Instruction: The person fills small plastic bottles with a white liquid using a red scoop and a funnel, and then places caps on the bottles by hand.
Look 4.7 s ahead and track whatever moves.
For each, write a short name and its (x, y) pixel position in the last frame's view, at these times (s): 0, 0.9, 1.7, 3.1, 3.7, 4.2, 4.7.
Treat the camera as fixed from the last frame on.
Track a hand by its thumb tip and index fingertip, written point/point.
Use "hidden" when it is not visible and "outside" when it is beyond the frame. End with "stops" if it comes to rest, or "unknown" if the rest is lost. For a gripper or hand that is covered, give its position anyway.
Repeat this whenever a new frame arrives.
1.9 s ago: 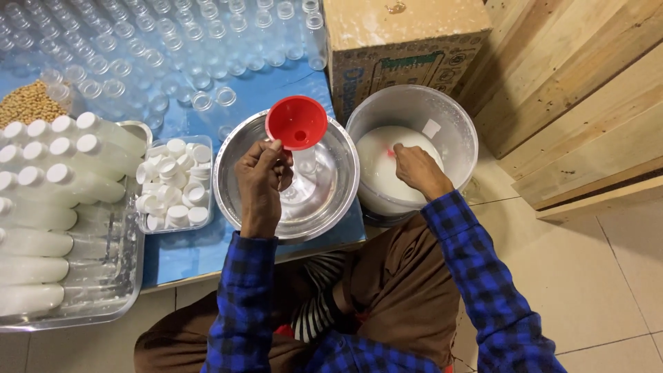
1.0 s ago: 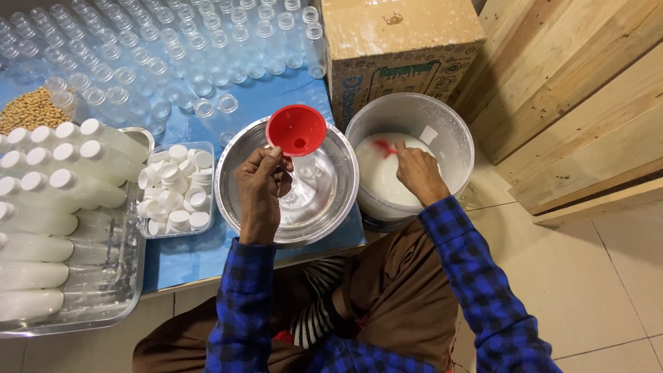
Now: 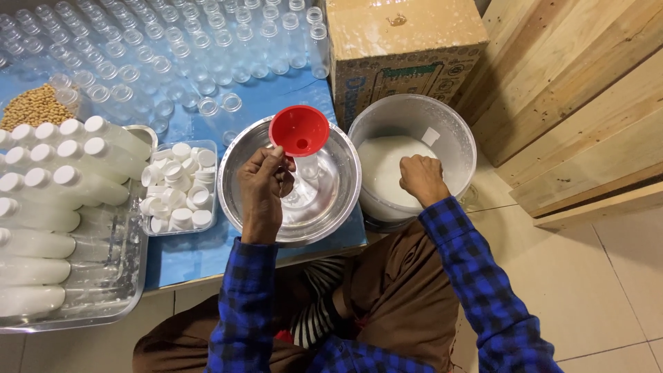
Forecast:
right hand: (409, 176)/(410, 174) (408, 173)/(408, 174) (405, 151)/(403, 152) (414, 145)/(406, 147) stops

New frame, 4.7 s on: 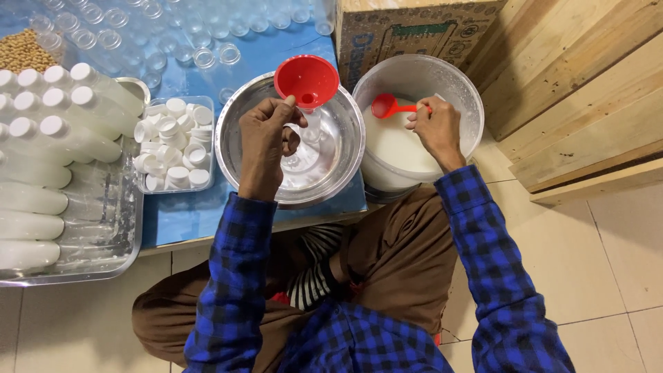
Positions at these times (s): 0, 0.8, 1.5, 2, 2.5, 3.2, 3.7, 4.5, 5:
red plastic scoop: (399, 108) (376, 40) (306, 65) (319, 92) (399, 101) (393, 113) (390, 114) (358, 44) (314, 71)
right hand: (422, 110)/(413, 109) (433, 26)/(419, 31) (357, 110)/(341, 100) (368, 121)/(345, 115) (419, 102)/(416, 100) (406, 113)/(401, 112) (412, 113)/(405, 110) (416, 48)/(406, 35) (365, 103)/(343, 97)

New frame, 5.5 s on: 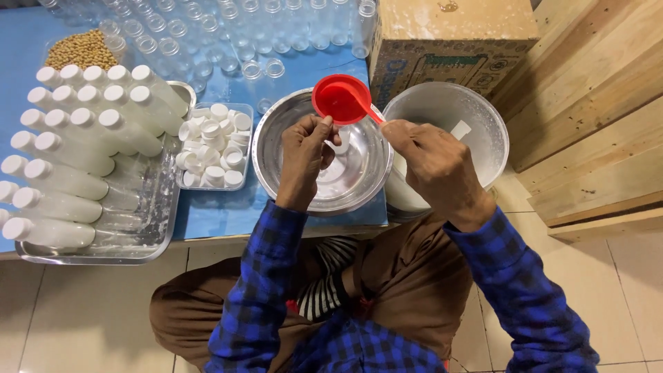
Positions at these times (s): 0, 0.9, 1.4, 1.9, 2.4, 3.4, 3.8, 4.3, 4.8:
red plastic scoop: (360, 104) (418, 126) (415, 133) (414, 134) (425, 117) (363, 93) (428, 123) (418, 134) (419, 134)
right hand: (409, 129)/(380, 130) (430, 130)/(428, 123) (426, 134)/(425, 129) (428, 134)/(425, 130) (459, 118)/(451, 114) (417, 123)/(389, 119) (447, 123)/(445, 117) (429, 134)/(427, 128) (436, 133)/(433, 130)

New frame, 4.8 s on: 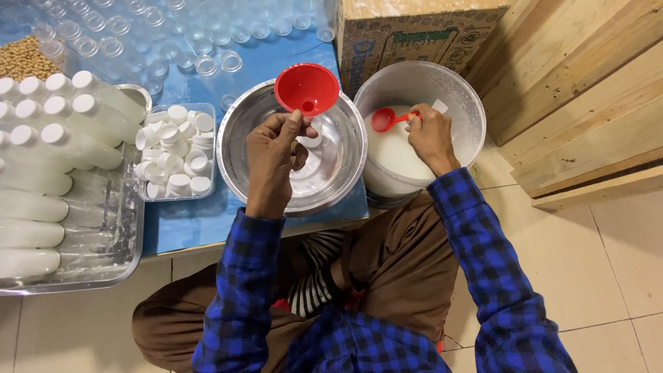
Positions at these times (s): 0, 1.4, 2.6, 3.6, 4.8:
red plastic scoop: (396, 119) (321, 91) (395, 116) (405, 92) (343, 64)
right hand: (413, 117)/(410, 114) (369, 111)/(342, 108) (407, 115)/(405, 109) (449, 89)/(444, 86) (396, 106)/(383, 100)

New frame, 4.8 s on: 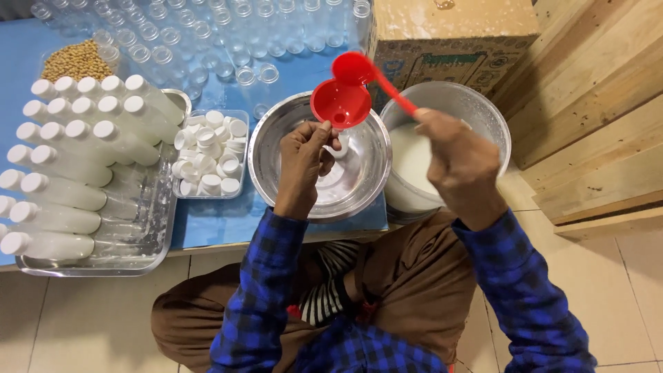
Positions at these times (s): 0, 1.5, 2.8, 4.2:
red plastic scoop: (376, 79) (422, 128) (365, 80) (423, 131)
right hand: (424, 120)/(412, 114) (441, 128)/(439, 124) (415, 121)/(400, 113) (443, 128)/(441, 127)

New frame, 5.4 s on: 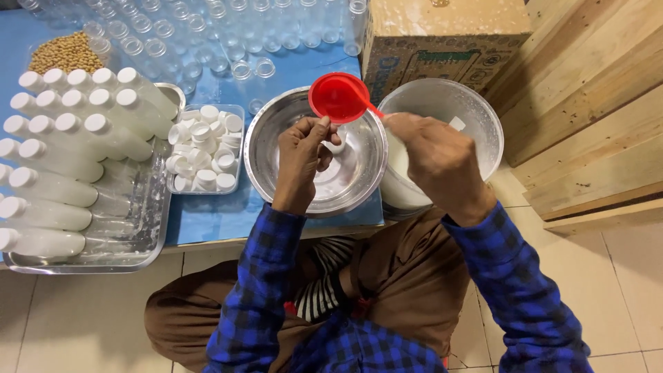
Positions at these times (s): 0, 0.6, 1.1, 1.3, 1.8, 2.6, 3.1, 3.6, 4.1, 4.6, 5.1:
red plastic scoop: (362, 100) (420, 126) (413, 130) (412, 132) (426, 109) (362, 93) (367, 108) (372, 105) (424, 72) (412, 142) (416, 138)
right hand: (407, 121)/(384, 120) (433, 128)/(432, 121) (425, 130)/(425, 125) (426, 130)/(426, 126) (464, 107)/(458, 105) (394, 114)/(379, 114) (401, 125)/(387, 126) (405, 130)/(389, 117) (457, 107)/(459, 94) (424, 145)/(417, 140) (425, 139)/(421, 134)

